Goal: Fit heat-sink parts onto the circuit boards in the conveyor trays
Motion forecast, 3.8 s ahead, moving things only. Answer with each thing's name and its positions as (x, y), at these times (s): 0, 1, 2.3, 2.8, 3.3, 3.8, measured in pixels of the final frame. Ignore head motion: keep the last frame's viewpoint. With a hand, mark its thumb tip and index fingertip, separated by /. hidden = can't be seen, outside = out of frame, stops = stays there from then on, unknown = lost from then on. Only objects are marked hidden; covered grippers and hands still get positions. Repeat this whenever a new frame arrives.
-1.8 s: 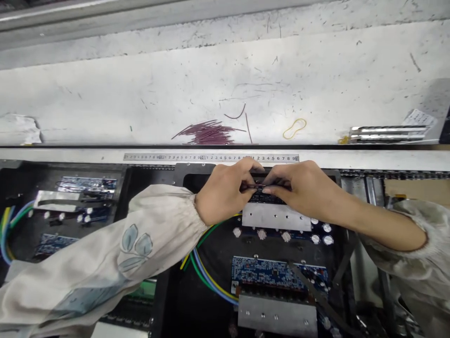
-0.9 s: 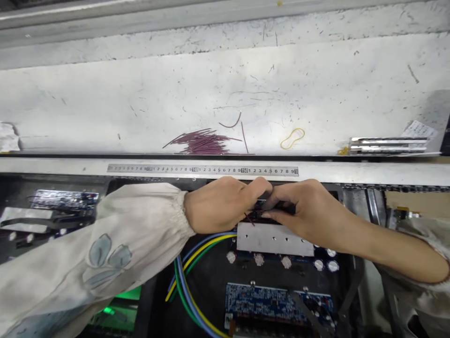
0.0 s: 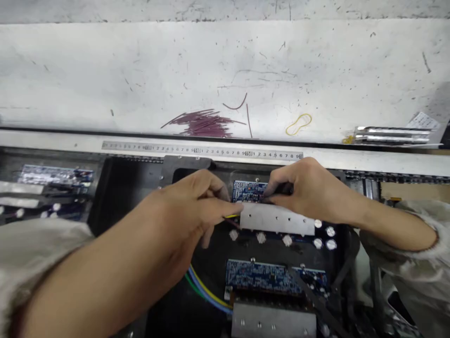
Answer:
left hand: (221, 212)/(245, 210) (249, 277)/(255, 275) (247, 275)/(257, 270) outside/(263, 326) outside outside
right hand: (270, 198)/(268, 202) (267, 274)/(264, 265) (274, 287)/(265, 288) (277, 279)/(266, 283) (306, 275)/(311, 263) (297, 259)/(311, 258)

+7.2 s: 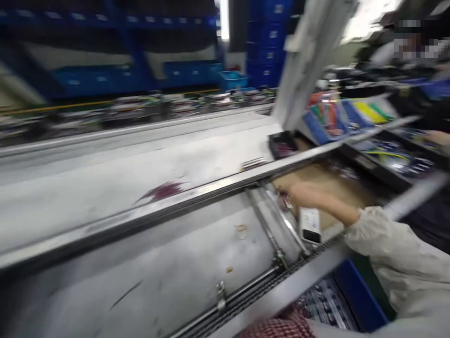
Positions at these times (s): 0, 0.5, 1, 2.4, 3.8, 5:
black tray with two blue circuit boards: hidden (386, 156) (347, 173) (349, 175) (245, 242) (244, 239)
right hand: (279, 203)/(278, 199) (383, 173)/(391, 174) (346, 200)/(349, 201) (342, 197)/(346, 197) (235, 207)/(234, 209) (232, 206)/(233, 206)

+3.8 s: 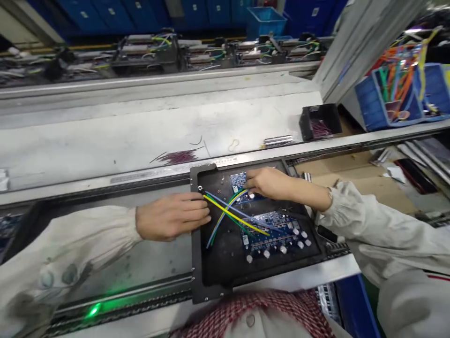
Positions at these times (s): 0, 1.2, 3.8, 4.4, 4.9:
silver aluminium heat sink: hidden hidden (308, 271) (308, 249) (308, 178)
left hand: (196, 222)/(211, 222) (230, 190)/(235, 187) unknown
right hand: (251, 188)/(248, 189) (246, 186)/(247, 185) (311, 277)/(315, 277) unknown

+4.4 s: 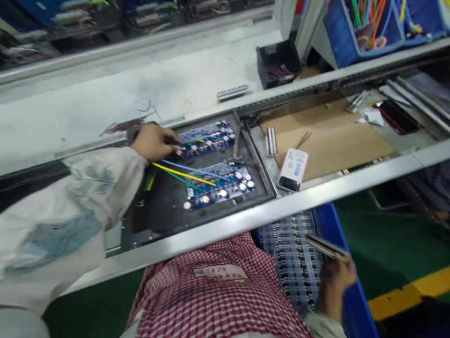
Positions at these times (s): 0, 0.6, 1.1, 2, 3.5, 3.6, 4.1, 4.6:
silver aluminium heat sink: (275, 208) (209, 94) (176, 128) (180, 133) (192, 133) stops
left hand: (188, 145)/(184, 142) (173, 149)/(177, 152) (166, 149)/(171, 151) (163, 148)/(175, 143) (164, 148)/(186, 138) stops

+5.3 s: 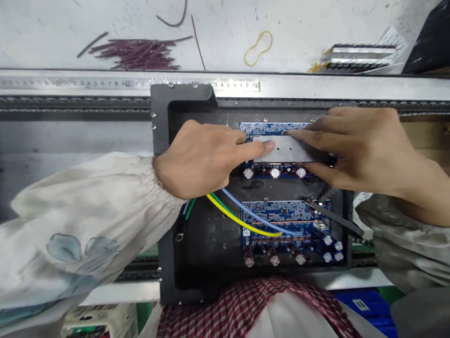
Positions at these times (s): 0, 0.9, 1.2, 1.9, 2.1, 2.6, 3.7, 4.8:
left hand: (227, 152)/(264, 146) (226, 154)/(265, 150) (231, 153)/(263, 150) (271, 167)/(277, 159) (275, 167)/(283, 158) (278, 165)/(287, 160) (293, 157)/(287, 157) (295, 160)/(287, 165)
right hand: (308, 158)/(290, 140) (306, 159)/(289, 139) (304, 159)/(288, 137) (324, 150)/(306, 137) (328, 135)/(316, 134) (327, 138)/(310, 139) (345, 138)/(308, 151) unknown

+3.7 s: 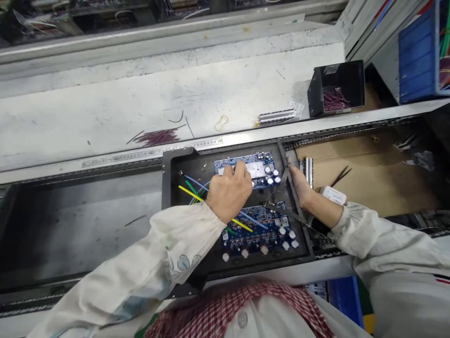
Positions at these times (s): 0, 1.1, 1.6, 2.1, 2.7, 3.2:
black clamp strip: (283, 180) (283, 180) (283, 180) (283, 180) (279, 175) (263, 176)
left hand: (239, 175)/(242, 176) (240, 176)/(242, 181) (239, 175)/(241, 179) (240, 180)/(243, 179) (229, 186)/(241, 178) (237, 211)/(248, 197)

